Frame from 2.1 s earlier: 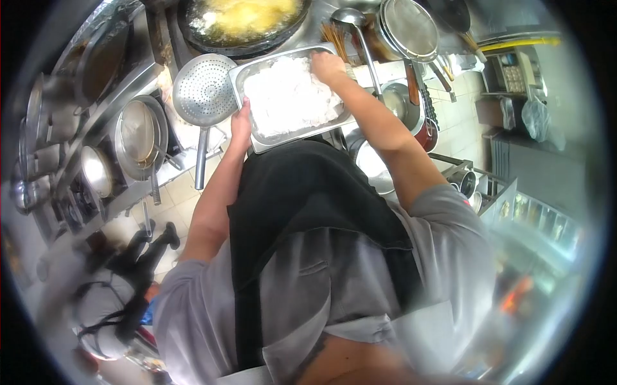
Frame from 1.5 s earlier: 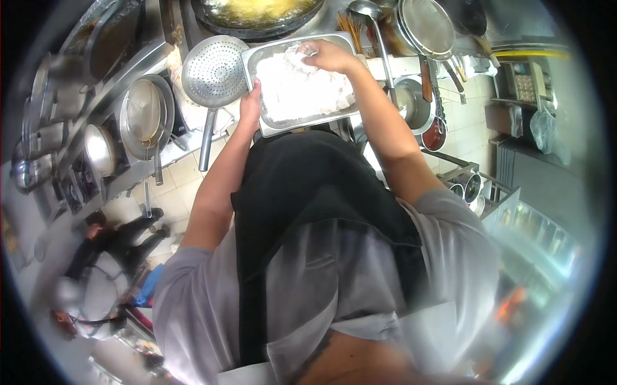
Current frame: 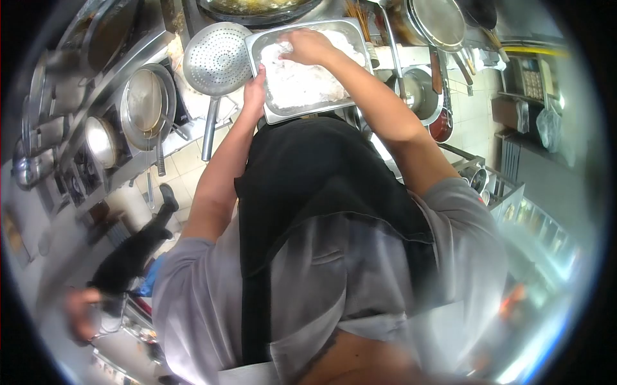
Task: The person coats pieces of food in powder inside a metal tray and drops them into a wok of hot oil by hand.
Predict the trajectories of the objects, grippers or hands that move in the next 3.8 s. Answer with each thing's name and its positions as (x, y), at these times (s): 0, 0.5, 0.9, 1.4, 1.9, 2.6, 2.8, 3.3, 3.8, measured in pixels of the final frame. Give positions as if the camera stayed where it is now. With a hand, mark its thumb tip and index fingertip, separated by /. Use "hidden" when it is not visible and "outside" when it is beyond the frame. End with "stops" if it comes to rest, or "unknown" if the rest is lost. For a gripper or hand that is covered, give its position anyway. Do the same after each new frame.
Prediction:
powder-coated food piece: (284, 47) (280, 75) (326, 48) (328, 47) (326, 42) (327, 30) (328, 32) outside outside
right hand: (281, 57)/(284, 47) (292, 81)/(288, 78) (318, 34)/(300, 40) (327, 22)/(313, 32) (331, 14)/(323, 29) (330, 5)/(322, 16) (327, 8)/(321, 19) outside outside

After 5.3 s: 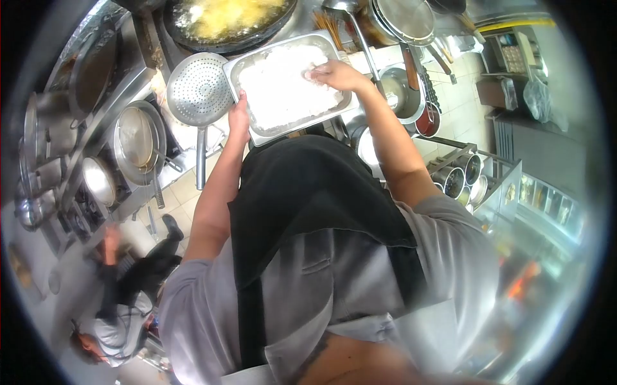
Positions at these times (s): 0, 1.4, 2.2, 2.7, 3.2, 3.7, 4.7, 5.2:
right hand: (314, 72)/(312, 70) (284, 82)/(283, 60) (306, 72)/(302, 57) (308, 68)/(305, 55) (309, 60)/(302, 51) (310, 27)/(319, 42) (304, 64)/(309, 49) (304, 66)/(311, 59)

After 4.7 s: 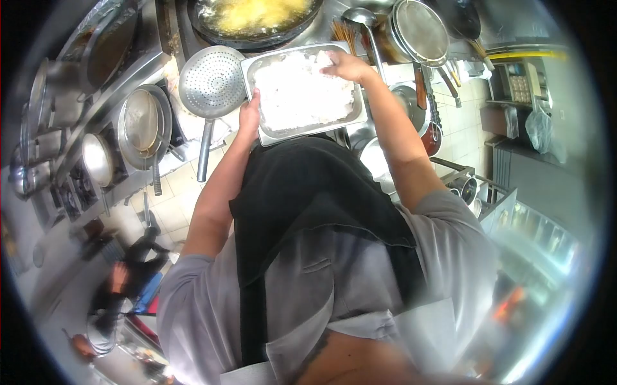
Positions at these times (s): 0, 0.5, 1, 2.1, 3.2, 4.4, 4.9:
powder-coated food piece: (324, 61) (323, 66) (319, 85) (315, 52) outside hidden hidden
right hand: (321, 71)/(326, 57) (320, 73)/(328, 67) (325, 92)/(319, 78) (314, 27)/(319, 43) outside (334, 91)/(337, 87) (342, 90)/(337, 79)

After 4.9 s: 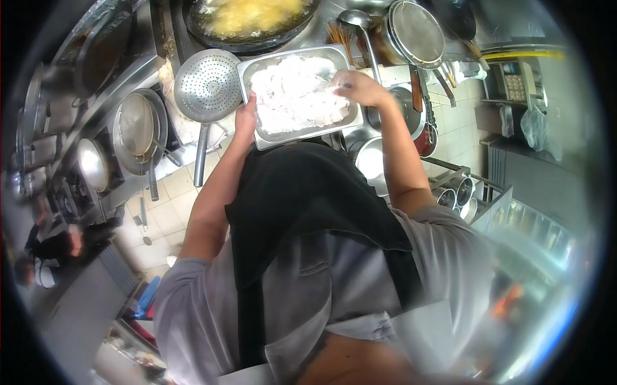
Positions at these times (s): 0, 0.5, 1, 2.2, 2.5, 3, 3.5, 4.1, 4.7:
powder-coated food piece: (335, 88) (318, 81) (290, 23) hidden hidden hidden hidden hidden hidden
powder-coated food piece: hidden hidden hidden (261, 83) (257, 80) (272, 66) (249, 9) outside hidden
right hand: (338, 94)/(333, 82) (312, 57)/(306, 68) (289, 6)/(291, 18) (268, 80)/(271, 75) (260, 79)/(259, 72) (262, 42)/(265, 59) outside/(239, 7) outside (266, 87)/(278, 78)

